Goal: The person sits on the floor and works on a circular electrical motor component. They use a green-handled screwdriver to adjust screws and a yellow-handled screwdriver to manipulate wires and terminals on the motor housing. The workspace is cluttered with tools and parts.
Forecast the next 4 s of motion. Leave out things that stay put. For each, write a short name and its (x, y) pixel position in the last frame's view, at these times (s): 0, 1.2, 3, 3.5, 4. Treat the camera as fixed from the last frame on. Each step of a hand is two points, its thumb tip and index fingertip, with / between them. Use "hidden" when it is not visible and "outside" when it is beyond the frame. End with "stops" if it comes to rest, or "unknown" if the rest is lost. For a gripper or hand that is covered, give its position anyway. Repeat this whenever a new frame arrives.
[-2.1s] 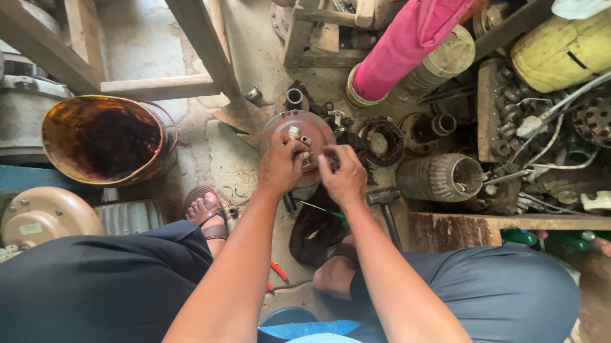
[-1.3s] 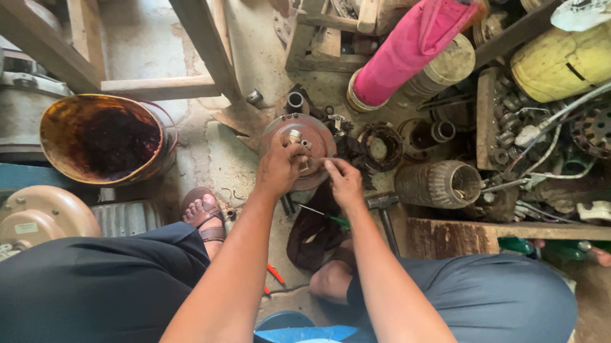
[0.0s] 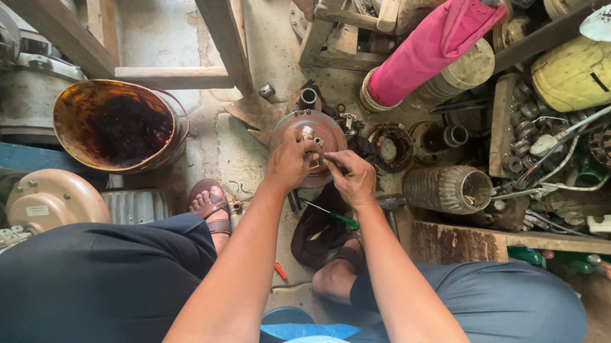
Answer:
left hand: (318, 155)/(317, 148) (306, 153)/(309, 142) (384, 147)/(373, 127) unknown
right hand: (325, 161)/(327, 154) (339, 186)/(346, 173) unknown

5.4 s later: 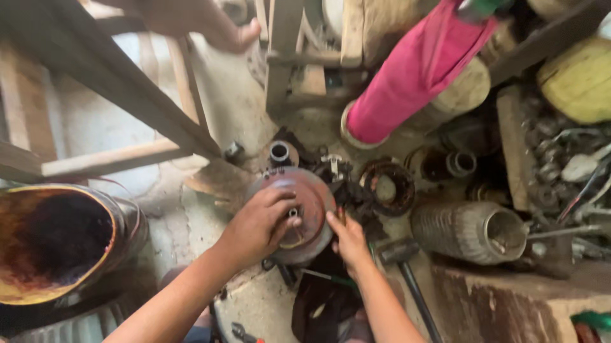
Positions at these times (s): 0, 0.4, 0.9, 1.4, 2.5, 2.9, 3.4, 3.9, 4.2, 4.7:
round reddish-brown fan motor with shaft and wires: (294, 214) (257, 209) (248, 216) (234, 213) (233, 215) (242, 199) (241, 201) (235, 214) (227, 213) (216, 213)
yellow screwdriver with red cap: (342, 216) (331, 222) (270, 172) (262, 157) (234, 162) (236, 138) (227, 138) (215, 144) stops
left hand: (297, 223)/(298, 203) (232, 192)/(246, 189) (225, 182)/(241, 179) (216, 184)/(234, 183) (214, 179)/(234, 178) (207, 169)/(226, 175) (208, 172)/(228, 175) (210, 175)/(226, 180) (195, 199)/(198, 186) (208, 185)/(218, 183)
right hand: (329, 215)/(325, 217) (307, 217)/(323, 217) (277, 168)/(306, 141) (267, 152)/(298, 139) (244, 165)/(262, 144) (243, 99)/(255, 94) (238, 104)/(240, 95) (214, 130)/(224, 105) stops

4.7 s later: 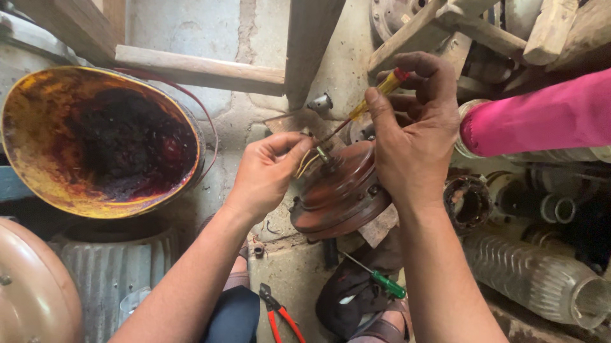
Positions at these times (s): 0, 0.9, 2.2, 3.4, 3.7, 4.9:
round reddish-brown fan motor with shaft and wires: (341, 191) (351, 188) (351, 188) (338, 202) (337, 203) (347, 190)
yellow screwdriver with red cap: (361, 108) (366, 112) (363, 115) (358, 145) (355, 145) (362, 122)
left hand: (309, 144)/(316, 144) (318, 152)/(313, 154) (314, 154)/(309, 156) (307, 168)/(304, 169) (304, 168)/(300, 169) (314, 152)/(311, 157)
right hand: (372, 94)/(401, 66) (413, 83)/(421, 69) (406, 94)/(415, 81) (376, 150)/(398, 140) (379, 149)/(392, 138) (397, 106)/(408, 102)

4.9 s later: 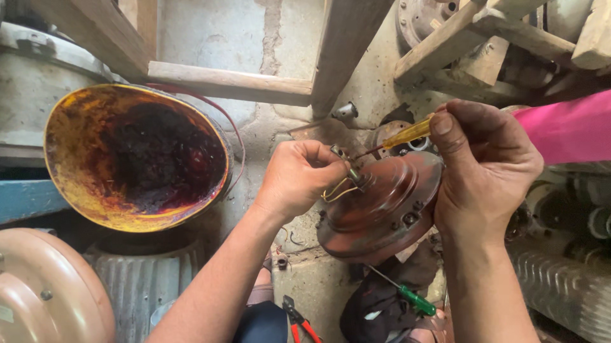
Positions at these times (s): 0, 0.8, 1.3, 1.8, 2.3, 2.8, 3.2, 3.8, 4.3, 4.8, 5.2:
round reddish-brown fan motor with shaft and wires: (380, 206) (369, 212) (366, 215) (366, 215) (368, 214) (370, 215) (370, 217) (365, 219) (362, 218) stops
yellow screwdriver with red cap: (401, 138) (408, 136) (412, 142) (408, 142) (402, 146) (407, 148) (410, 153) (408, 147) stops
right hand: (441, 121)/(453, 117) (419, 129)/(461, 104) (417, 132)/(466, 110) (415, 133)/(458, 112) (441, 127)/(449, 119) (439, 129)/(455, 114) (440, 135)/(456, 122) (428, 135)/(452, 117) (425, 136)/(460, 115) (425, 134)/(460, 108) (424, 136)/(455, 111)

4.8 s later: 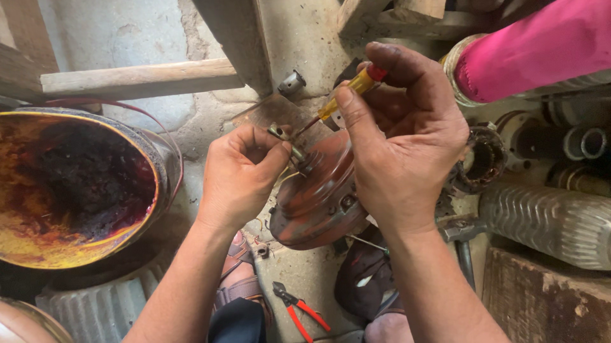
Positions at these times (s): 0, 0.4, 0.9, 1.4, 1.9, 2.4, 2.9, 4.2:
round reddish-brown fan motor with shaft and wires: (320, 191) (317, 191) (322, 187) (324, 187) stops
yellow screwdriver with red cap: (335, 105) (332, 107) (332, 104) (334, 109) (335, 108) (334, 105) (334, 103) (315, 118)
left hand: (287, 146)/(281, 155) (286, 144)/(282, 152) (286, 141)/(282, 150) (285, 143)/(281, 151) (285, 141)/(281, 148) (285, 145)/(280, 153) (290, 139)/(285, 148) (291, 125)/(303, 129)
right hand: (346, 91)/(379, 51) (345, 94)/(374, 57) (352, 73)/(371, 56) (362, 88)/(372, 68) (367, 82)/(375, 63) (359, 83)/(365, 68) (367, 78)/(380, 68) (297, 132)/(297, 112)

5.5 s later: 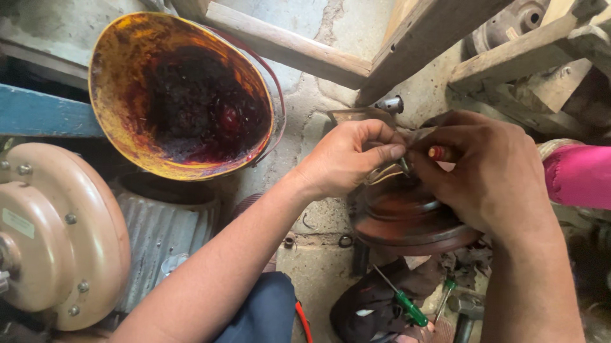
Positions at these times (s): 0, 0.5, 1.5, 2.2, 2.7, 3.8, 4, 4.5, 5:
round reddish-brown fan motor with shaft and wires: (415, 212) (416, 214) (429, 211) (437, 202) (439, 204) (439, 206) (440, 205) (448, 202) (449, 202)
yellow screwdriver with red cap: (437, 152) (443, 150) (458, 148) (515, 118) (553, 110) (512, 122) stops
left hand: (401, 151)/(403, 152) (401, 156)/(397, 156) (416, 141)/(408, 147) (425, 157)/(420, 142) (417, 140)/(409, 138) (422, 149)/(410, 151) (421, 150)/(412, 151) (423, 145)/(412, 146) (422, 143)/(414, 143)
right hand: (415, 154)/(421, 143) (415, 159)/(428, 142) (431, 163)/(439, 138) (493, 126)/(492, 93) (560, 119)/(595, 94) (529, 108)/(605, 100) (537, 107)/(608, 100) outside/(608, 109) outside

